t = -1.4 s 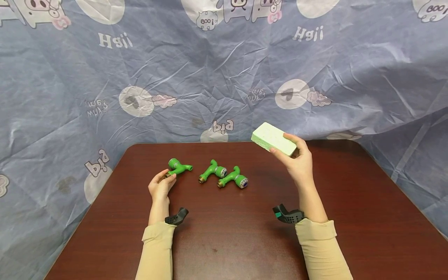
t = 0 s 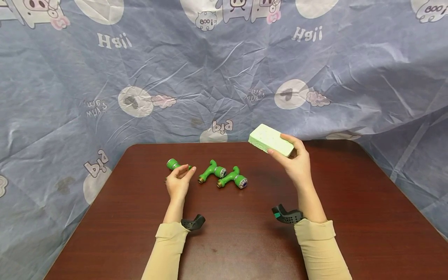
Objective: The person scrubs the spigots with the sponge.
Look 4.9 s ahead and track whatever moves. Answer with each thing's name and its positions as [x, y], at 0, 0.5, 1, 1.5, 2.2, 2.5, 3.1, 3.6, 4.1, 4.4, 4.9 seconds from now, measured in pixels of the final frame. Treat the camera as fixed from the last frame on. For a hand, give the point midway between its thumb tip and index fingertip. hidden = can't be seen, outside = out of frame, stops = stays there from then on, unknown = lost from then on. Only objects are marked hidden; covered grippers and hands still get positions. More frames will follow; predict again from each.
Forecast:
light green sponge: [272, 141] [270, 142] [269, 142] [266, 143] [256, 145] [246, 149] [241, 151] [256, 143] [243, 150] [260, 143] [256, 146]
green spigot: [211, 170] [211, 170] [212, 169] [211, 164] [222, 151] [223, 154] [222, 161] [232, 152] [227, 161] [236, 154] [222, 149]
left hand: [196, 167] [209, 175] [209, 176] [211, 172] [218, 160] [224, 162] [226, 162] [226, 163] [231, 164] [229, 164] [216, 160]
right hand: [281, 144] [280, 144] [279, 144] [277, 145] [266, 148] [255, 153] [252, 154] [265, 147] [253, 153] [267, 146] [266, 148]

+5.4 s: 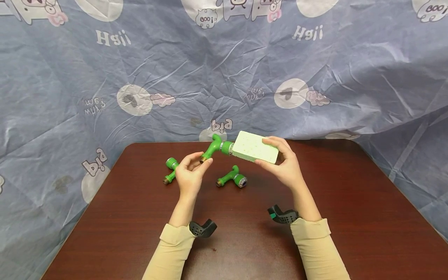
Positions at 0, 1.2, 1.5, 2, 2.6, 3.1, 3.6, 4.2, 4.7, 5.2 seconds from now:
light green sponge: [255, 148] [260, 145] [256, 146] [255, 142] [254, 143] [262, 141] [256, 146] [250, 151] [249, 151] [243, 155]
green spigot: [217, 146] [227, 152] [227, 154] [233, 157] [232, 156] [228, 152] [226, 152] [224, 153] [225, 158] [218, 161]
left hand: [212, 157] [223, 164] [223, 164] [228, 166] [225, 165] [220, 161] stops
right hand: [266, 152] [270, 149] [266, 150] [266, 146] [265, 148] [272, 146] [267, 150] [260, 156] [260, 156] [254, 160]

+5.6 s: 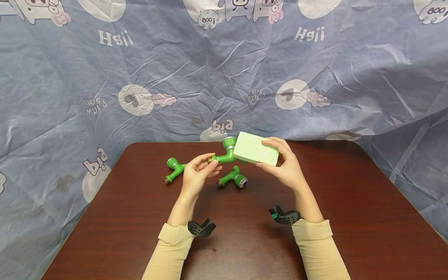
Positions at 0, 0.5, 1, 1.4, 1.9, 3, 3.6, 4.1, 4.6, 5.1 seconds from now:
light green sponge: [256, 149] [251, 153] [261, 148] [256, 147] [248, 152] [250, 149] [248, 149] [250, 146] [249, 148] [245, 153]
green spigot: [228, 154] [224, 151] [224, 152] [225, 160] [226, 164] [226, 162] [225, 162] [229, 163] [228, 164] [225, 166]
right hand: [266, 155] [263, 158] [271, 153] [266, 153] [257, 156] [257, 155] [255, 154] [258, 152] [257, 153] [254, 156]

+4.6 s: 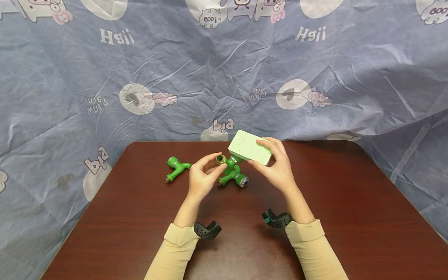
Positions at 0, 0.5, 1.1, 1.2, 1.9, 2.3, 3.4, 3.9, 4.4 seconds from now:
green spigot: [230, 163] [227, 165] [228, 170] [229, 170] [224, 158] [225, 158] [228, 155] [228, 154] [224, 150]
left hand: [229, 160] [226, 158] [227, 159] [227, 159] [220, 157] [218, 157] [221, 157] [224, 161] [219, 157]

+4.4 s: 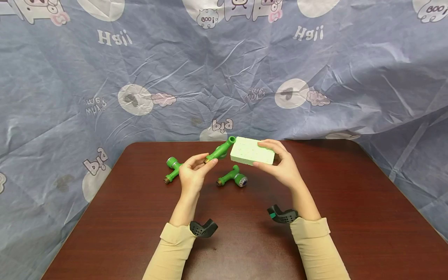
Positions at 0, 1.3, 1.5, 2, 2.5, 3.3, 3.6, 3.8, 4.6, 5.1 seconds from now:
light green sponge: [253, 152] [242, 156] [244, 157] [245, 156] [243, 157] [259, 145] [266, 140] [266, 139] [258, 141] [255, 143]
green spigot: [222, 150] [217, 156] [219, 154] [220, 151] [219, 149] [225, 148] [228, 149] [228, 149] [232, 154] [226, 152]
right hand: [263, 155] [252, 161] [254, 161] [256, 160] [255, 161] [269, 149] [275, 145] [276, 143] [270, 145] [265, 148]

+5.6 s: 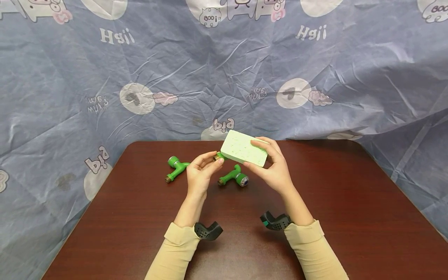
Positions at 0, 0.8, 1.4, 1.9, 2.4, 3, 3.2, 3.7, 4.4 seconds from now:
light green sponge: [244, 149] [250, 145] [256, 143] [251, 147] [251, 148] [253, 144] [261, 142] [261, 145] [262, 148]
green spigot: [220, 156] [227, 152] [231, 151] [226, 154] [228, 156] [238, 161] [236, 158] [235, 156] [232, 154]
left hand: [225, 157] [229, 159] [230, 160] [228, 159] [231, 161] [237, 164] [234, 163] [231, 164] [223, 158]
right hand: [253, 153] [260, 148] [267, 147] [261, 151] [260, 152] [260, 149] [268, 146] [270, 147] [271, 149]

